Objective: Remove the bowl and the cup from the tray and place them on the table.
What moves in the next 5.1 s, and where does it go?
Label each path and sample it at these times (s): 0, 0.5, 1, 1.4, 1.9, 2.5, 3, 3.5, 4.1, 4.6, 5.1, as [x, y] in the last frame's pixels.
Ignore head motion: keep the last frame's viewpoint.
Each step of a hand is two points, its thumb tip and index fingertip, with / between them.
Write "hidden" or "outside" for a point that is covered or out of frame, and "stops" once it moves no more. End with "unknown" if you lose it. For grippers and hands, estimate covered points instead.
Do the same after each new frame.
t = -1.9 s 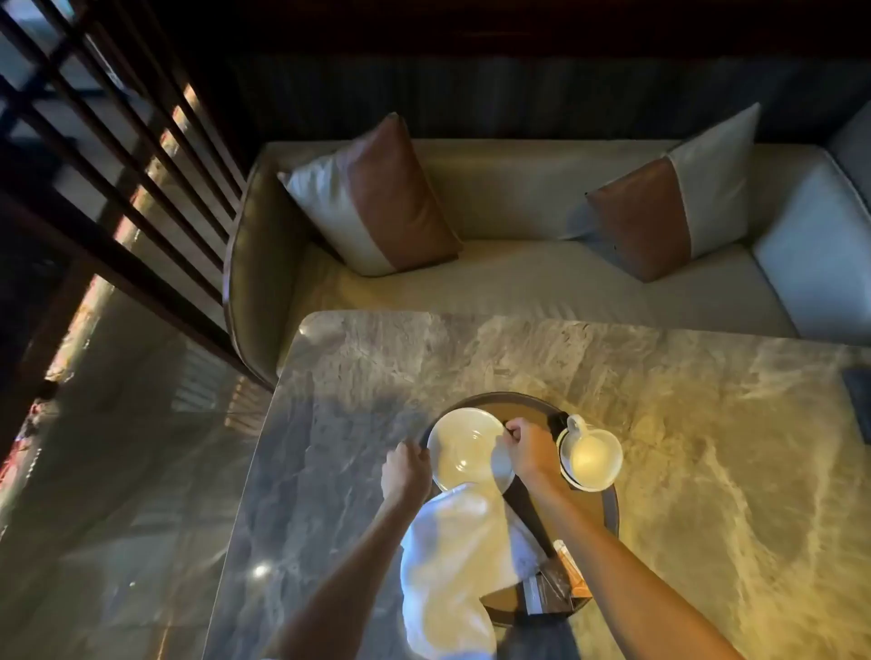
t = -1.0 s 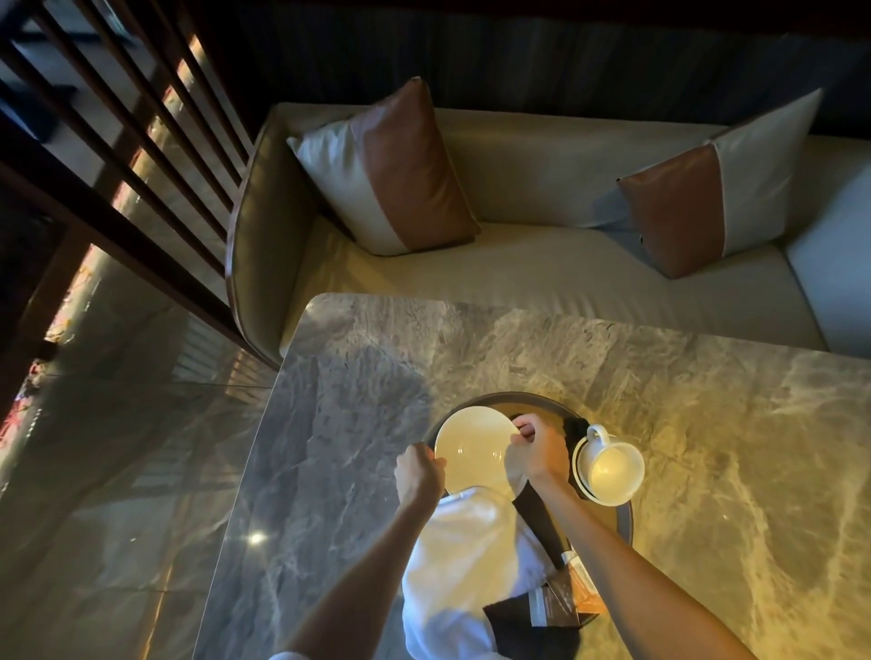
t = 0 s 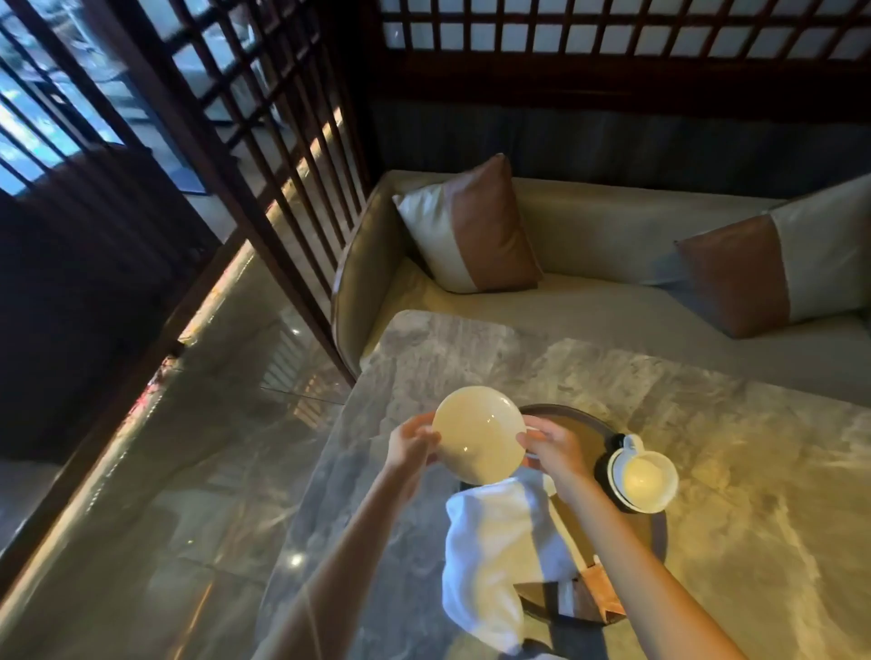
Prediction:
small white saucer: [478, 434] [409, 442] [415, 427] stops
large white saucer: hidden [527, 452] [527, 452] [527, 452] [527, 452] [527, 452] [527, 452] [527, 452] [527, 452] [526, 451] [463, 435]
left hand: [447, 435]/[446, 419] [368, 442]/[381, 426] [377, 421]/[386, 413] [378, 425]/[383, 419] [385, 406]/[380, 398] [623, 462]/[610, 465] [628, 470]/[616, 463] [624, 467]/[612, 461] [586, 429]/[581, 444] [487, 449]/[483, 458] [418, 442]/[426, 434]
right hand: [520, 440]/[517, 424] [445, 448]/[445, 432] [446, 438]/[448, 428] [442, 437]/[443, 430] [466, 435]/[464, 437] [683, 483]/[683, 469] [670, 484]/[662, 472] [671, 484]/[661, 471] [662, 448]/[660, 435] [567, 463]/[564, 459] [505, 442]/[500, 431]

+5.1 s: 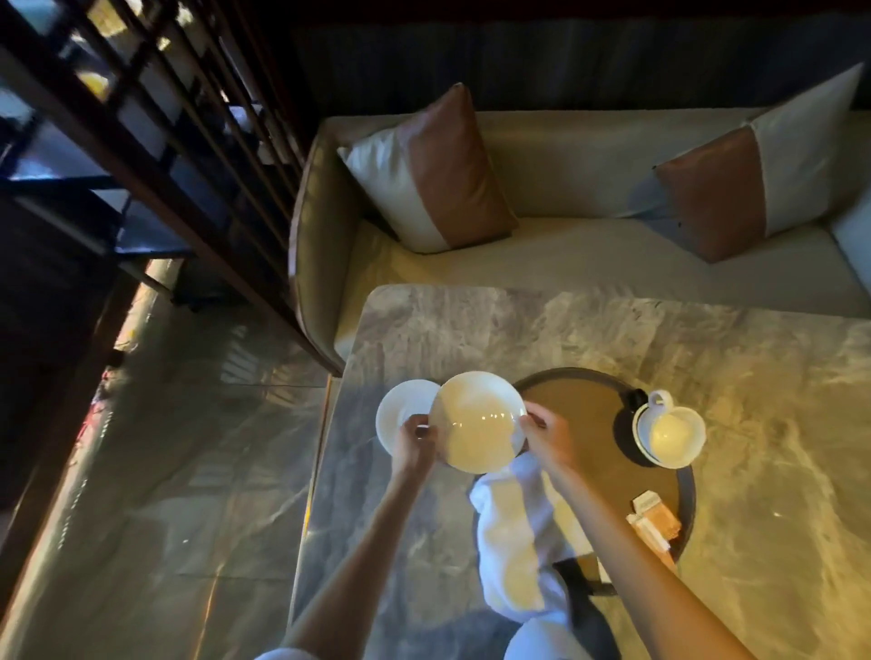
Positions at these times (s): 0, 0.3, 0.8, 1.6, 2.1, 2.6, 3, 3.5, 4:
large white saucer: [478, 422] [410, 508] [406, 542] stops
white cup: [674, 434] [674, 434] [674, 434] [674, 434] [676, 434] [676, 435] [660, 412] [446, 414] [415, 420]
left hand: [429, 438]/[435, 427] [363, 526]/[373, 510] [356, 551]/[367, 538] [352, 540]/[349, 545] [587, 415]/[577, 414] [659, 425]/[645, 412] [637, 412]/[632, 411] [417, 412]/[421, 396] [389, 427]/[395, 406]
right hand: [525, 422]/[515, 410] [455, 509]/[446, 497] [450, 547]/[446, 533] [456, 547]/[459, 529] [702, 426]/[700, 418] [703, 425]/[694, 412] [694, 395]/[687, 386] [473, 408]/[472, 404] [437, 417]/[438, 405]

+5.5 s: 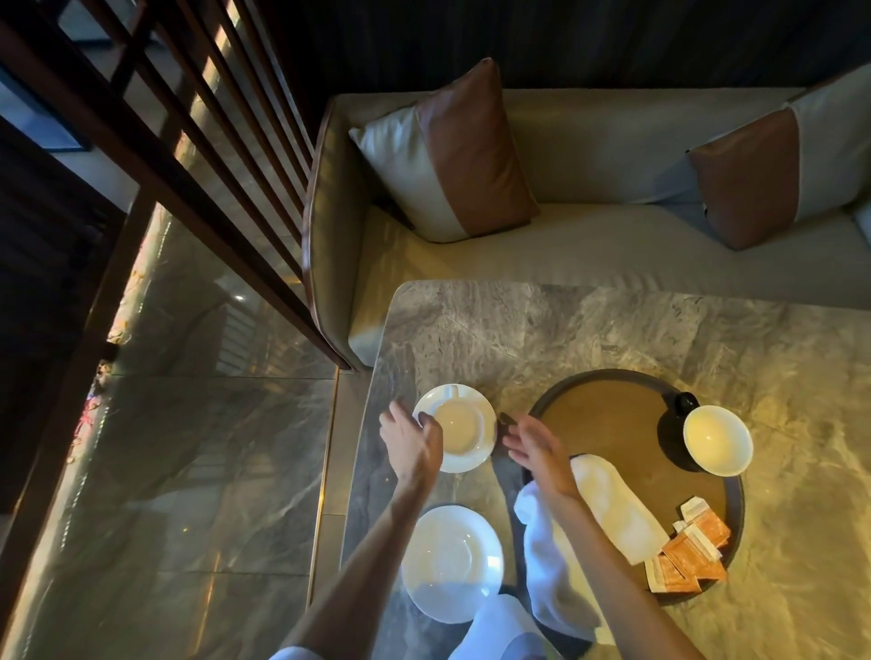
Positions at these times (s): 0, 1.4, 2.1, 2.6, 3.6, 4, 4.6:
black cup with white interior: [717, 440] [648, 465] [456, 580] stops
left hand: [423, 420]/[409, 412] [623, 473]/[612, 443] [434, 617]/[437, 553] [420, 609]/[431, 556] [431, 591]/[433, 551] [430, 590]/[431, 549] [433, 588]/[425, 559]
right hand: [520, 429]/[514, 421] [665, 488]/[670, 459] [478, 598]/[477, 551] [473, 608]/[472, 559] [482, 581]/[477, 557] [486, 580]/[479, 557] [497, 571]/[488, 566]

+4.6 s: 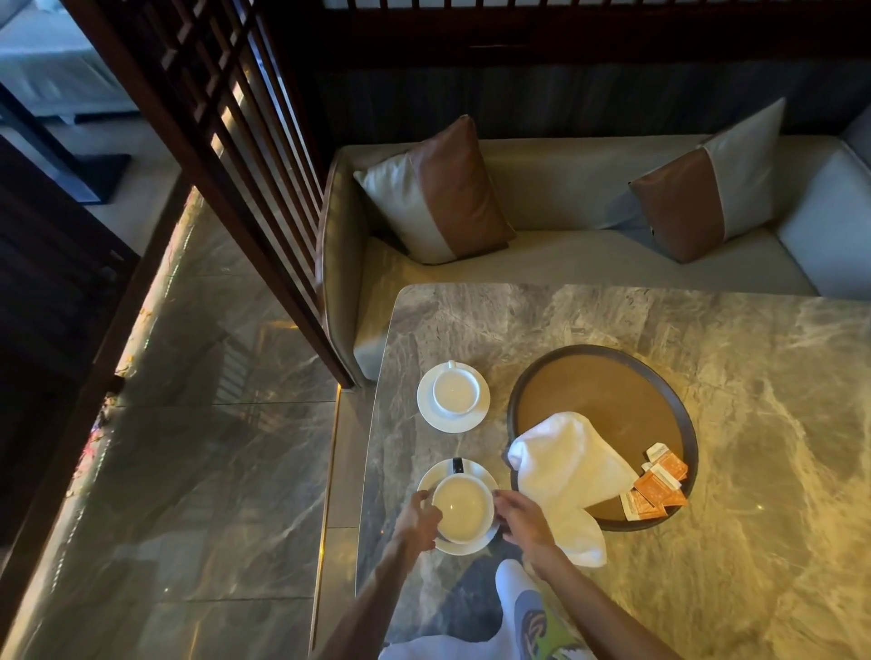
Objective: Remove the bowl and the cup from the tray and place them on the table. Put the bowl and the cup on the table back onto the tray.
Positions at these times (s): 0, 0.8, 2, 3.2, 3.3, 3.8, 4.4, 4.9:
large white saucer: [460, 506] [457, 502] [643, 402] [638, 400] stops
black cup with white interior: [463, 508] [459, 503] [650, 396] stops
left hand: [444, 511]/[436, 497] [437, 501]/[428, 491] [636, 388]/[629, 390] [631, 386]/[625, 383] [631, 386]/[626, 382] [644, 383]/[629, 384] [602, 377]/[613, 368] [438, 369]/[406, 368]
right hand: [497, 499]/[490, 498] [481, 506]/[483, 490] [676, 397]/[666, 396] [672, 398]/[666, 393] [672, 398]/[665, 394] [671, 397]/[669, 398] [692, 376]/[687, 378] [480, 371]/[492, 367]

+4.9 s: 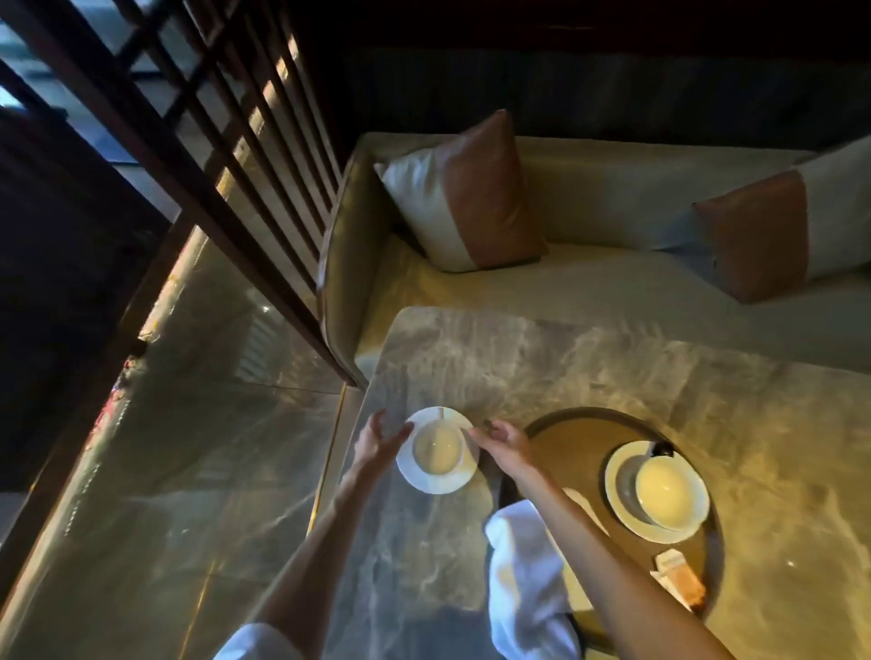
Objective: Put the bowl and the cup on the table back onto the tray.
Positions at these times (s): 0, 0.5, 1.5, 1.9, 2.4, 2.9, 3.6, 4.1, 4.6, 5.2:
small white saucer: [437, 452] [438, 451] [539, 450] [549, 464] [551, 465] [552, 470] [550, 480] [552, 482] [555, 483] [558, 474]
white cup: [438, 446] [437, 448] [543, 447] [555, 460] [556, 465] [557, 471] [555, 476] [559, 477] [563, 482] [565, 470]
left hand: [418, 425]/[387, 413] [418, 444]/[415, 437] [527, 448]/[519, 442] [542, 460]/[522, 448] [545, 469]/[521, 441] [544, 475]/[519, 446] [535, 473]/[516, 457] [540, 485]/[510, 472] [547, 489]/[522, 495] [541, 475]/[522, 477]
right hand: [469, 433]/[487, 424] [450, 449]/[461, 445] [568, 451]/[568, 443] [584, 461]/[592, 449] [584, 466]/[592, 452] [585, 473]/[590, 461] [583, 481]/[588, 477] [581, 492]/[591, 500] [585, 504]/[583, 502] [592, 490]/[592, 488]

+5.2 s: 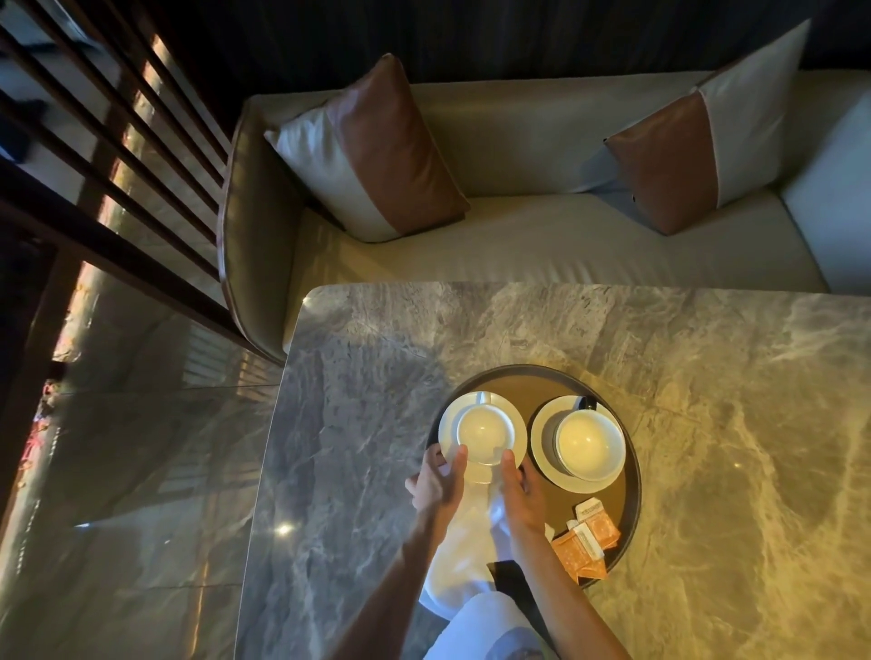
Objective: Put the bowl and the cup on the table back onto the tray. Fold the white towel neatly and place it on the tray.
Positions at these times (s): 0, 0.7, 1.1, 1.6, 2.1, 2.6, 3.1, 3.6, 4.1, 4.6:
white towel: [467, 544] [467, 544] [467, 544] [467, 544] [472, 554] [461, 644] outside hidden hidden hidden
left hand: [458, 444]/[445, 447] [466, 442]/[459, 452] [467, 442]/[458, 450] [471, 443]/[459, 449] [450, 520]/[454, 493] [455, 588]/[468, 567] [524, 625]/[542, 579] outside outside outside
right hand: [507, 450]/[511, 446] [506, 449]/[512, 447] [508, 449]/[515, 448] [510, 447]/[517, 445] [487, 525]/[492, 510] [480, 570]/[482, 562] outside/[553, 596] outside unknown

